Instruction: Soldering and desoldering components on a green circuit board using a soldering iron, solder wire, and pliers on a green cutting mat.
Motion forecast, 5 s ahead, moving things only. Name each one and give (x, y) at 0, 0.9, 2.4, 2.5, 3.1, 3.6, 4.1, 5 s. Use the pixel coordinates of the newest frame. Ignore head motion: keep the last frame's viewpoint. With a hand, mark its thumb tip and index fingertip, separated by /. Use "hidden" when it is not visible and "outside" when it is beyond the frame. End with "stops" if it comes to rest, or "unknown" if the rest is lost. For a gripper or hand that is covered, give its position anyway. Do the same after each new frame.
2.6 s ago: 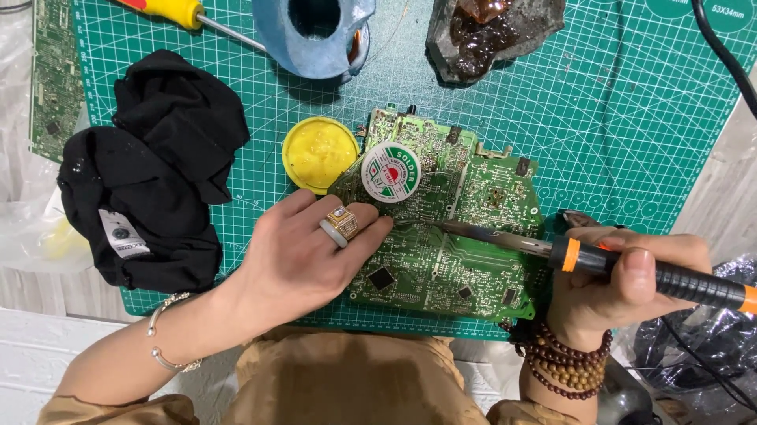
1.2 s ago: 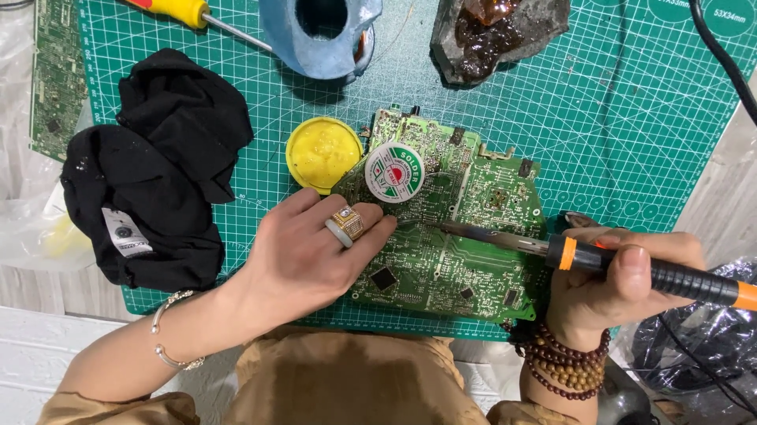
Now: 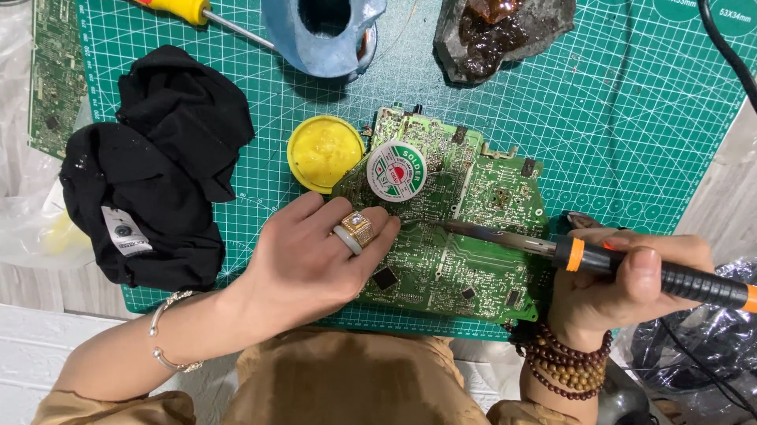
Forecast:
right hand: (655, 253)/(638, 246) (658, 254)/(635, 244) (653, 255)/(637, 243) (652, 253)/(636, 242) (650, 261)/(617, 253) (654, 257)/(638, 244) (653, 259)/(634, 248) (650, 260)/(636, 252)

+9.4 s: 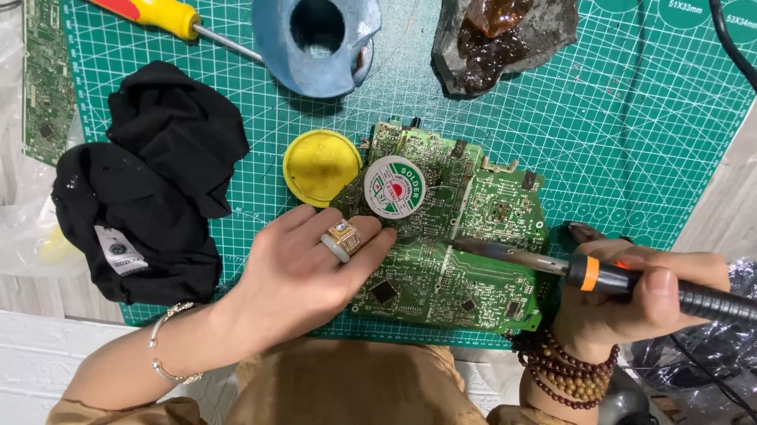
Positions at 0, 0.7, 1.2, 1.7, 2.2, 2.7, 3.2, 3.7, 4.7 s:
black and orange soldering iron: (612, 279) (599, 274) (603, 275) (606, 274) (606, 274) (607, 275) (610, 276) (615, 277) (632, 273)
thin strand of solder wire: (409, 237) (408, 230) (409, 231) (411, 232) (410, 231) (412, 231) (413, 231) (413, 237) (424, 242)
left hand: (362, 244)/(383, 229) (366, 241)/(386, 224) (368, 241)/(387, 228) (369, 242)/(386, 229) (371, 245)/(388, 227) (371, 239)/(386, 226) (374, 241)/(386, 228) (371, 245)/(386, 233) (367, 254)/(404, 231)
right hand: (657, 280)/(635, 269) (657, 269)/(634, 260) (660, 264)/(638, 259) (670, 265)/(645, 261) (672, 269)/(640, 270) (668, 273)/(634, 264) (675, 270)/(643, 259) (657, 277)/(648, 275) (673, 263)/(649, 262)

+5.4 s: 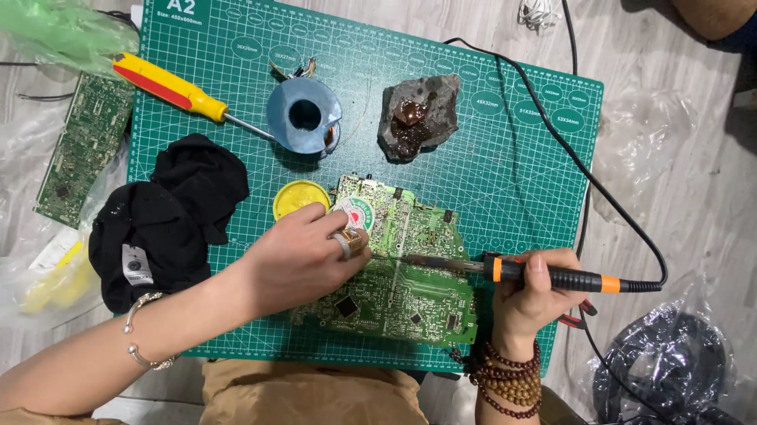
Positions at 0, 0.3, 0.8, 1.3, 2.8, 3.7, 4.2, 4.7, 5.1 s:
left hand: (348, 249)/(357, 244) (345, 249)/(355, 242) (351, 253)/(361, 247) (355, 261)/(367, 253) (349, 275)/(358, 259) stops
right hand: (541, 258)/(532, 265) (539, 259)/(530, 267) (541, 260)/(531, 267) (551, 259)/(539, 270) (561, 262)/(547, 275) (538, 257)/(533, 268) (540, 261)/(536, 272) stops

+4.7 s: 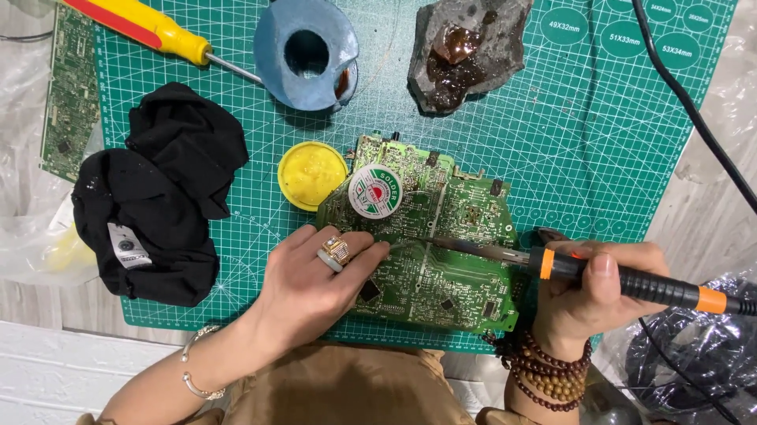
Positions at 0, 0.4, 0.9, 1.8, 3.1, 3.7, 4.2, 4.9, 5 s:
black and orange soldering iron: (578, 270) (578, 272) (576, 272) (572, 196) (591, 264) (590, 264) (595, 267) (639, 176) (648, 149)
thin strand of solder wire: (400, 240) (400, 240) (401, 240) (397, 257) (403, 245) (398, 242) (396, 256) (374, 260) (372, 260)
left hand: (363, 254)/(381, 244) (364, 253)/(382, 243) (369, 253)/(380, 242) (368, 268)/(380, 251) (375, 252)/(378, 245) (370, 251)/(375, 243) (373, 264)/(374, 258) (351, 277)/(352, 271) (346, 278)/(350, 273)
right hand: (612, 256)/(604, 263) (612, 260)/(602, 262) (611, 260)/(601, 262) (569, 199)/(578, 169) (628, 249)/(601, 249) (631, 252)/(604, 255) (635, 253)/(610, 255) (702, 178)/(657, 176) (703, 154)/(662, 149)

